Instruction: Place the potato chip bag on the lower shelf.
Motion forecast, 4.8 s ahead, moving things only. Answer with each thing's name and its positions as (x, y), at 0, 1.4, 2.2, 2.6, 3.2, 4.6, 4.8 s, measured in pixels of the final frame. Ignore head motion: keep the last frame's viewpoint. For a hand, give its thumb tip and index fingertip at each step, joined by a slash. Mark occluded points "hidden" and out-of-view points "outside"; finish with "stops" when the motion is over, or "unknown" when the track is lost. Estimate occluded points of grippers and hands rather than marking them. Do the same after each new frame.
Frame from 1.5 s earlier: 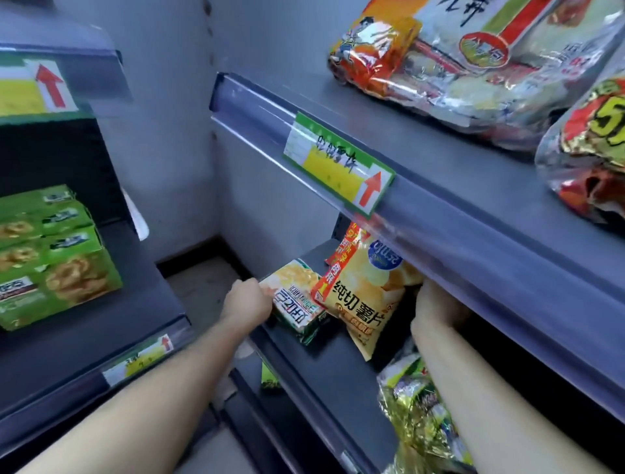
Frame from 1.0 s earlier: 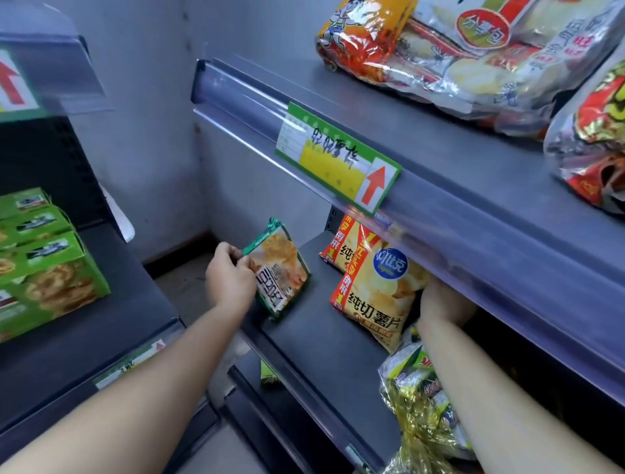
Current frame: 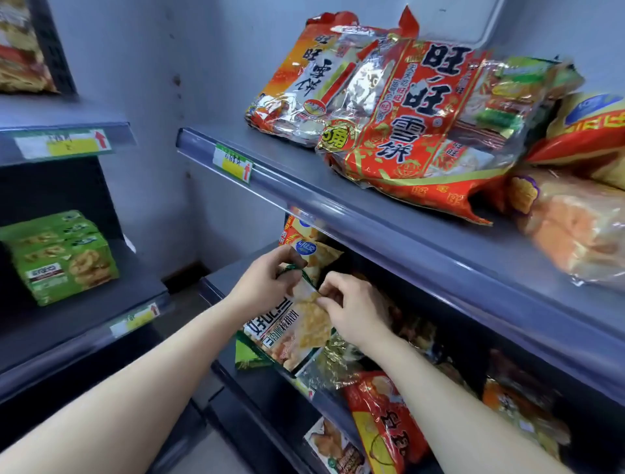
left hand: (297, 272)/(303, 266) outside outside unknown

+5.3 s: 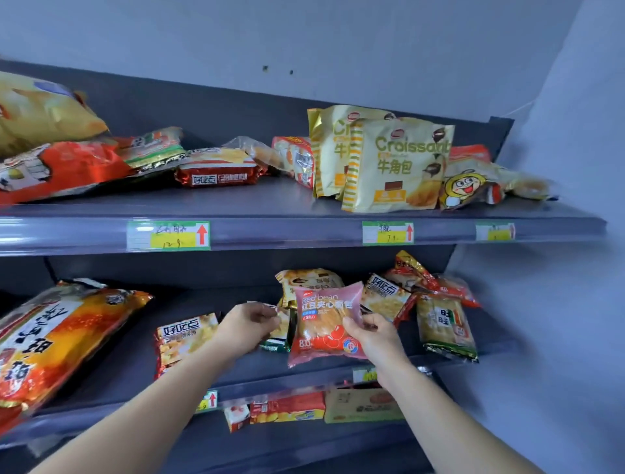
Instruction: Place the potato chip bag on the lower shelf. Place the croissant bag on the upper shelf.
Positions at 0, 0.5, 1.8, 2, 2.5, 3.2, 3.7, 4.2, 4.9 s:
pink red bean bun packet: (327, 324) (350, 323) (326, 305) (320, 298) stops
cream croissant bag: (308, 283) (314, 289) (299, 288) (308, 295) (330, 329) (383, 169) (390, 157) (374, 171) (374, 177)
pink pie bag with gold top: (296, 159) (296, 159) (296, 159) (296, 159) (296, 159) (296, 159) (296, 159) (288, 141) (322, 105)
left hand: (279, 319)/(277, 319) (320, 300)/(311, 296) (280, 255)/(285, 258) (297, 281)/(303, 279) (339, 285)/(335, 311) (414, 215)/(387, 115) (384, 174)/(384, 108) (292, 166)/(289, 159) (295, 111)/(298, 108)
right hand: (343, 315)/(353, 319) (371, 304)/(378, 306) (335, 298)/(343, 293) (311, 315)/(326, 290) (376, 305)/(365, 294) (463, 161)/(466, 155) (389, 159)/(403, 127) (383, 161)/(401, 128) (387, 173)/(409, 139)

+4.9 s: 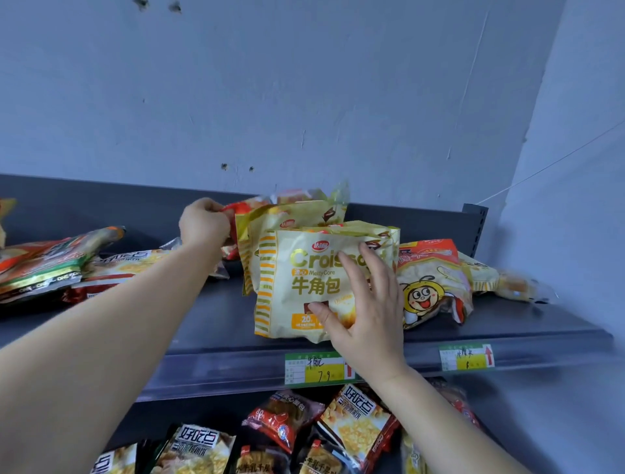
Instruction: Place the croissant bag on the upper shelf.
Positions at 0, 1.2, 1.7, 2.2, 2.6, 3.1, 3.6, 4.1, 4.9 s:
cream croissant bag: (320, 283) (322, 261) stops
pink pie bag with gold top: (256, 210) (279, 190) (213, 199) outside outside outside outside outside outside
small senbei cracker pack: (59, 266) (59, 266) (59, 266) (59, 266) (59, 266) (59, 266) (50, 277) (90, 272) (169, 74)
left hand: (229, 216)/(227, 215) (259, 244)/(254, 218) (99, 244)/(97, 232) outside outside outside outside outside outside
right hand: (313, 295)/(340, 253) (297, 224)/(313, 218) (262, 258)/(291, 215) (73, 283)/(133, 203) outside outside/(0, 182) (51, 257)/(82, 270) (122, 242)/(123, 248) (209, 128)/(209, 137)

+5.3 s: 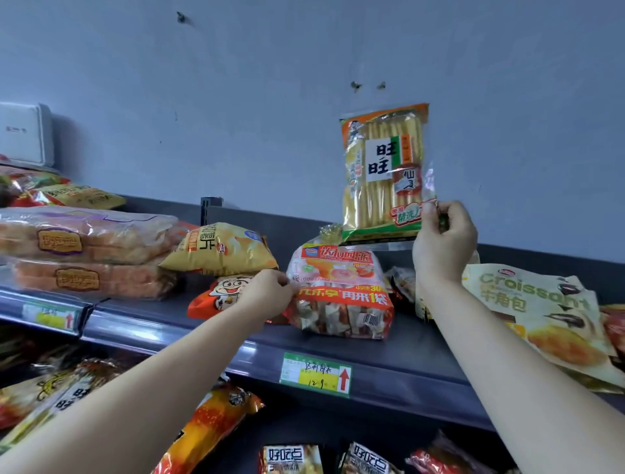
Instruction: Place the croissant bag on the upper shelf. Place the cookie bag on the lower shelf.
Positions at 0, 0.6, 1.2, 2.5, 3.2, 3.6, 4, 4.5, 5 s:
small senbei cracker pack: (385, 174) (280, 221) (58, 344) (32, 413) (85, 394) (99, 396) (90, 400) (68, 388) (74, 392)
pink red bean bun packet: hidden hidden hidden (74, 356) (105, 349) (121, 345) (90, 373) (30, 427) outside
left hand: (299, 281)/(294, 294) (256, 253)/(247, 271) outside outside (38, 404)/(32, 397) (44, 412)/(40, 401) (45, 408)/(40, 389) (46, 443)/(68, 400) outside/(94, 469)
right hand: (431, 201)/(428, 216) (334, 253)/(329, 264) (99, 365)/(101, 381) (44, 418)/(42, 422) (131, 391)/(138, 388) (124, 348)/(134, 344) unknown

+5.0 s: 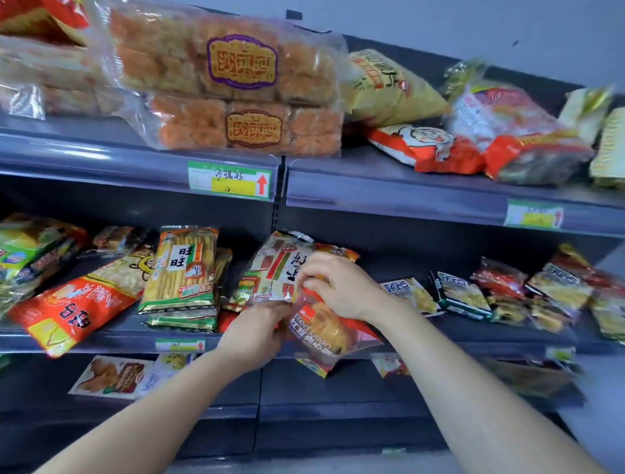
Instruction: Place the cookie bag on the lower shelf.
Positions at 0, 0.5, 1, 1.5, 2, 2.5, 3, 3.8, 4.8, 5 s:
pink red bean bun packet: (327, 330) (446, 332) (560, 328) (550, 299) (534, 294) (535, 296) (527, 295) stops
red-edged cookie bag: (561, 286) (561, 286) (561, 286) (561, 286) (565, 288) (579, 277) (580, 267) (509, 281) (422, 282) (426, 283)
large orange rice cracker bag: (283, 274) (283, 274) (283, 274) (283, 274) (283, 274) (283, 274) (283, 274) (283, 274) (297, 279) (293, 281)
left hand: (288, 329)/(297, 317) (412, 335)/(415, 334) (545, 338)/(541, 346) (556, 308)/(538, 297) (537, 307)/(527, 284) (538, 312)/(527, 287) (570, 302)/(539, 286) (500, 301)/(495, 315) (341, 312)/(313, 278) (318, 322)/(306, 302)
right hand: (305, 280)/(296, 291) (477, 315)/(482, 295) (588, 351)/(583, 341) (581, 321)/(573, 312) (579, 298)/(583, 309) (605, 291)/(602, 288) (616, 270)/(624, 273) (531, 278)/(536, 285) (427, 269)/(427, 263) (412, 271)/(409, 269)

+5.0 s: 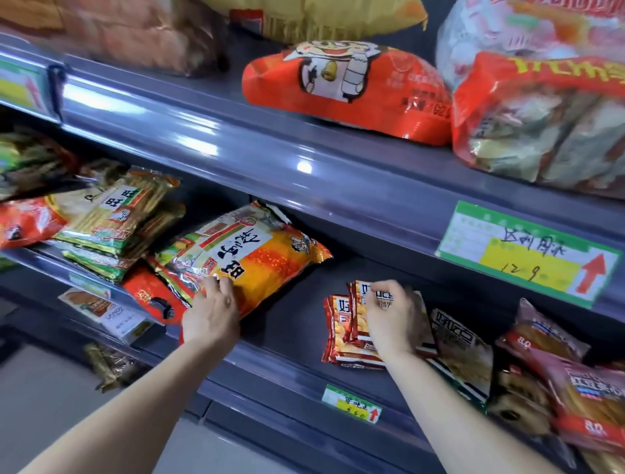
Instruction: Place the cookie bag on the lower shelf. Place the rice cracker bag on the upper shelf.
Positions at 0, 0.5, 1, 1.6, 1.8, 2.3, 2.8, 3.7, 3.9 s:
large orange rice cracker bag: (234, 259) (251, 268) (255, 282) (44, 244) outside hidden outside outside outside
left hand: (225, 314)/(221, 286) (213, 315)/(230, 302) (157, 274)/(182, 278) (123, 447)/(44, 368) unknown
right hand: (374, 293)/(372, 290) (320, 300)/(322, 291) (278, 331)/(295, 276) (131, 407)/(182, 310) outside unknown

